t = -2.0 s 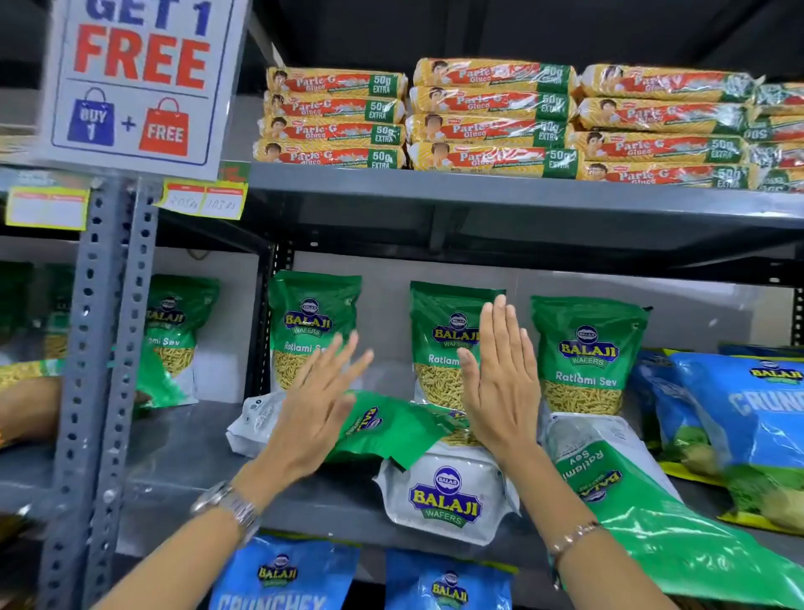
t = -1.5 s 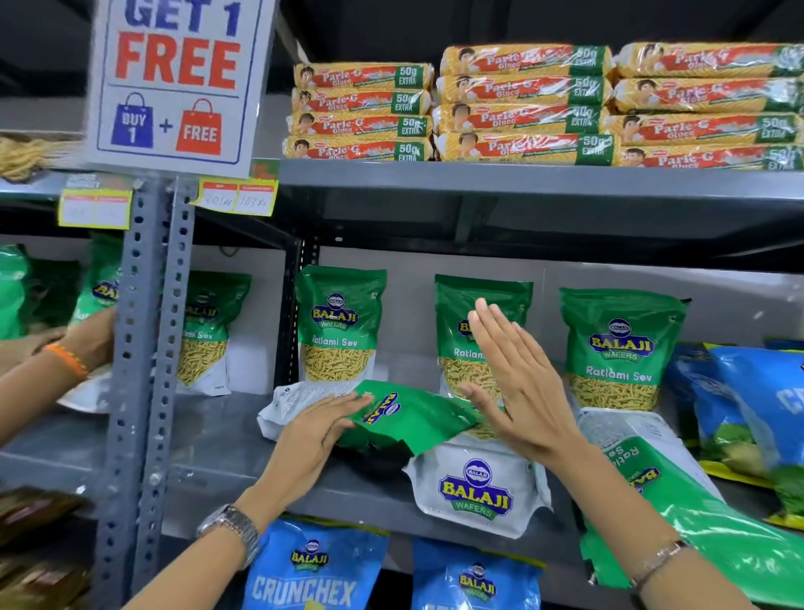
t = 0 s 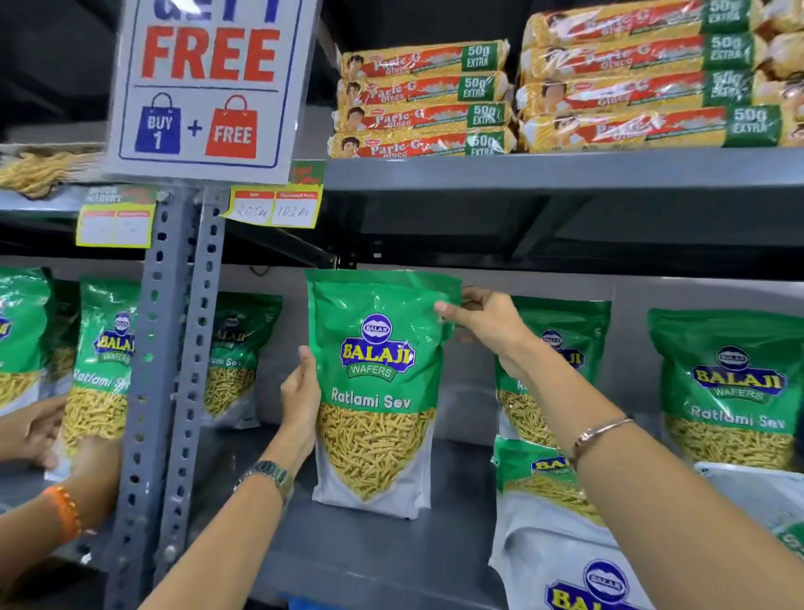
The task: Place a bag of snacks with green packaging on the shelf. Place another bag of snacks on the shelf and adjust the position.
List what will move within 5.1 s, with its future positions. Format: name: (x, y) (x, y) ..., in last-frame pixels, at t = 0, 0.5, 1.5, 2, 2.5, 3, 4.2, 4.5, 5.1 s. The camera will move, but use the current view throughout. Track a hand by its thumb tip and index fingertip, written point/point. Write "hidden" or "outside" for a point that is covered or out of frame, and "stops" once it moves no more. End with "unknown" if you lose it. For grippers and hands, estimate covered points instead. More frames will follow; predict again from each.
green Balaji Ratlami Sev bag: (376, 392) (378, 391) (368, 395) (360, 398) stops
green Balaji Ratlami Sev bag: (559, 528) (559, 528) (559, 528) (559, 528) (559, 528) (564, 530) (568, 421) stops
left hand: (307, 339)/(330, 364) (318, 379)/(330, 383) (338, 413)/(333, 414) (329, 419)/(324, 411) (516, 447)/(500, 436) (552, 484)/(535, 490) (499, 276)/(497, 285) (484, 275)/(487, 280) (499, 321)/(474, 342)
right hand: (435, 307)/(444, 297) (444, 355)/(440, 346) (385, 396)/(404, 376) (377, 402)/(399, 384) (522, 436)/(548, 383) (597, 528)/(616, 488) (663, 415)/(655, 403) (657, 413)/(664, 406) (652, 409)/(654, 402)

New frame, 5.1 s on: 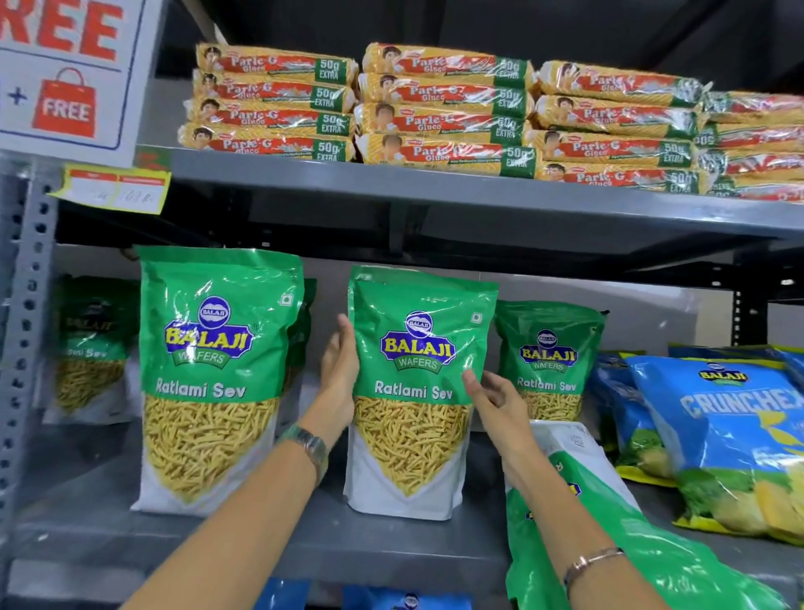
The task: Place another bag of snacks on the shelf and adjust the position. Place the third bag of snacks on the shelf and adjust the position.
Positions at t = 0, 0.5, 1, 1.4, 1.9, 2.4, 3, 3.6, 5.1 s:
green Balaji Ratlami Sev bag: (603, 528) (603, 528) (603, 528) (603, 528) (583, 522) (602, 434) (566, 396) (559, 395) (589, 407)
left hand: (347, 307)/(339, 327) (405, 437)/(379, 413) (405, 455)/(378, 418) (404, 449)/(372, 418) (582, 607)/(574, 537) (620, 381)/(606, 358) (573, 451)/(531, 402) (564, 443)/(523, 402) (598, 528)/(542, 445)
right hand: (464, 377)/(474, 372) (424, 417)/(448, 401) (428, 426)/(456, 410) (430, 425)/(462, 405) (571, 488)/(563, 393) (643, 392)/(634, 380) (577, 308)/(588, 285) (584, 409)/(619, 389) (622, 530)/(628, 468)

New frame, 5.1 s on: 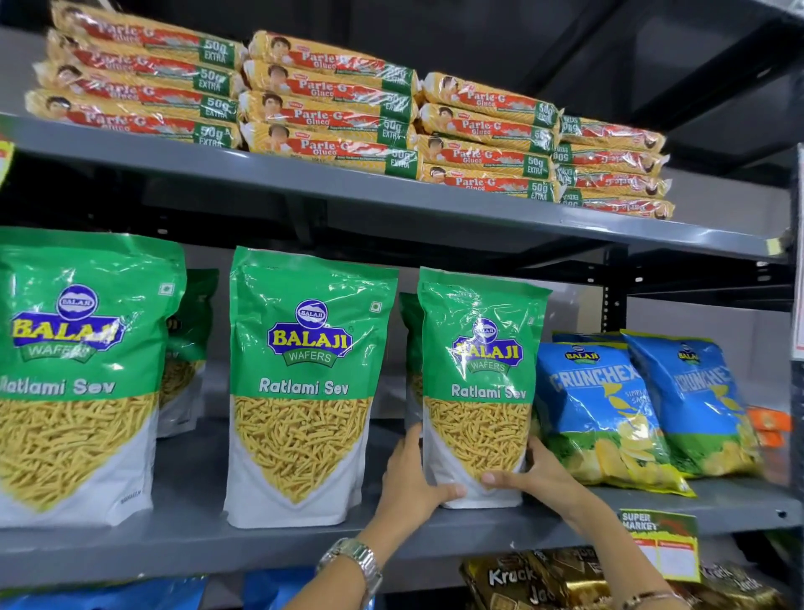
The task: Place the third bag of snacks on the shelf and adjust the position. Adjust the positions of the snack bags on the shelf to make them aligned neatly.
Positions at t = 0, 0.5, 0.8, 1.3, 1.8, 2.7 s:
green Balaji Ratlami Sev bag: (78, 377) (78, 377) (78, 377) (78, 377) (78, 377) (97, 377)
left hand: (470, 489)/(431, 423) (472, 484)/(431, 409) (298, 451)/(247, 420) (262, 495)/(237, 419) (281, 485)/(253, 422) (24, 495)/(4, 414)
right hand: (485, 488)/(501, 437) (485, 445)/(544, 407) (362, 453)/(404, 396) (293, 483)/(333, 426) (309, 482)/(344, 432) (80, 475)/(143, 428)

